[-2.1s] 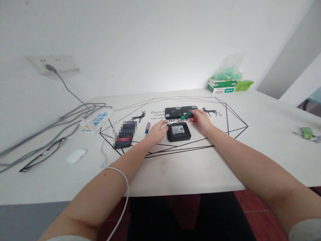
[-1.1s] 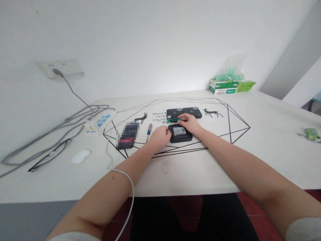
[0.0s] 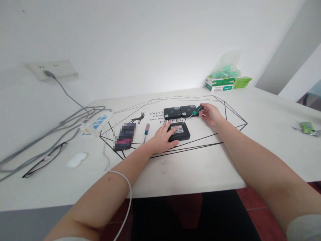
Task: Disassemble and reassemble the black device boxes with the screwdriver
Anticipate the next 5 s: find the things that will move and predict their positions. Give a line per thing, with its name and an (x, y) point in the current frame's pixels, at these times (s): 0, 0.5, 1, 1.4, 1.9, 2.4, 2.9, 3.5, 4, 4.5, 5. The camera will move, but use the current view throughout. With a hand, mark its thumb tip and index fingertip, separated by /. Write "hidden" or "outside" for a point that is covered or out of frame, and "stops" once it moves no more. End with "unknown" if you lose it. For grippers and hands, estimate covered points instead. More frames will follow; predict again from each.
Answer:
green and black screwdriver: (194, 114) (194, 114) (200, 111) (191, 112) (194, 113) (193, 114) (193, 114) (191, 116) stops
black device box: (179, 131) (178, 131) (178, 131) (183, 136) stops
left hand: (178, 142)/(177, 128) (177, 141)/(177, 128) (176, 142)/(170, 123) (181, 148)/(175, 125) (179, 150)/(172, 127) (181, 149)/(177, 126) (180, 150)/(175, 125) (181, 151)/(173, 127) (179, 151)/(173, 127) stops
right hand: (200, 105)/(202, 106) (199, 106)/(201, 107) (206, 100)/(208, 105) (195, 97)/(196, 98) (196, 98)/(195, 95) (195, 100)/(194, 96) (194, 101)/(194, 97) (191, 105)/(190, 100) (193, 104)/(189, 103) (189, 106)/(194, 104) (194, 104)/(189, 102)

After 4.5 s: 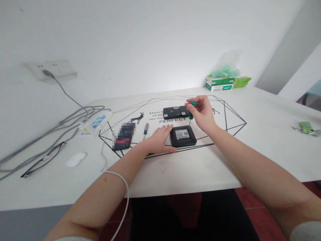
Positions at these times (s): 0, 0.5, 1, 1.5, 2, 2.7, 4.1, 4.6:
left hand: (177, 150)/(173, 126) (177, 151)/(173, 126) (176, 151)/(173, 127) (176, 151)/(173, 127) (175, 138)/(171, 126) (174, 138)/(171, 127) (171, 128)/(171, 124) (175, 137)/(173, 128)
right hand: (188, 105)/(193, 103) (194, 104)/(188, 102) (186, 107)/(192, 104) (190, 105)/(187, 103) (188, 106)/(191, 105) (187, 107)/(187, 103) (188, 106)/(188, 105) (186, 113)/(185, 103)

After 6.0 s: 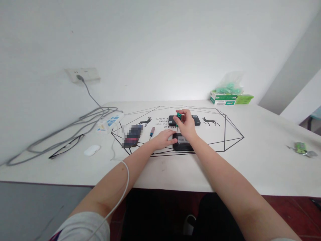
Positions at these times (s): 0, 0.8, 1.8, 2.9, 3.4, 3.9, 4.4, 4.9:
green and black screwdriver: (178, 125) (178, 124) (177, 124) (177, 125) (179, 124) (176, 125) (174, 132) (175, 132)
left hand: (178, 140)/(178, 134) (177, 139)/(177, 134) (177, 139)/(179, 134) (177, 139)/(177, 135) (177, 141)/(177, 134) (178, 154)/(179, 133) stops
right hand: (174, 117)/(178, 114) (181, 116)/(179, 113) (178, 119)/(177, 111) (177, 118)/(176, 112) (175, 120)/(179, 114) (174, 123)/(176, 115) (173, 123)/(172, 121) (175, 123)/(173, 122)

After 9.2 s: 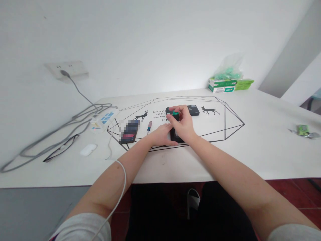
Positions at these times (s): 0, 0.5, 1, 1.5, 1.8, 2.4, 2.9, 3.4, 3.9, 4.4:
green and black screwdriver: (175, 123) (173, 122) (174, 124) (174, 126) (173, 125) (188, 115) (195, 121) (201, 126) stops
black device box: (177, 137) (177, 137) (177, 137) (178, 138) (178, 137) (182, 133) (177, 132) (176, 133) (162, 118) (156, 112)
right hand: (168, 116)/(174, 113) (169, 115)/(170, 112) (171, 113)/(174, 112) (172, 114)/(169, 113) (172, 116)/(169, 114) (186, 102)/(185, 100) (193, 119)/(194, 117) unknown

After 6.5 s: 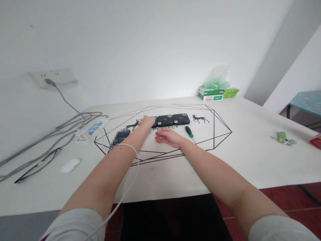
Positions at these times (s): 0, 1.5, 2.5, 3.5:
black device box: (165, 120) (167, 119) (166, 123) (168, 136)
right hand: (155, 132)/(157, 134) (153, 135)/(159, 138) (152, 140)/(157, 144) (153, 165)/(164, 163)

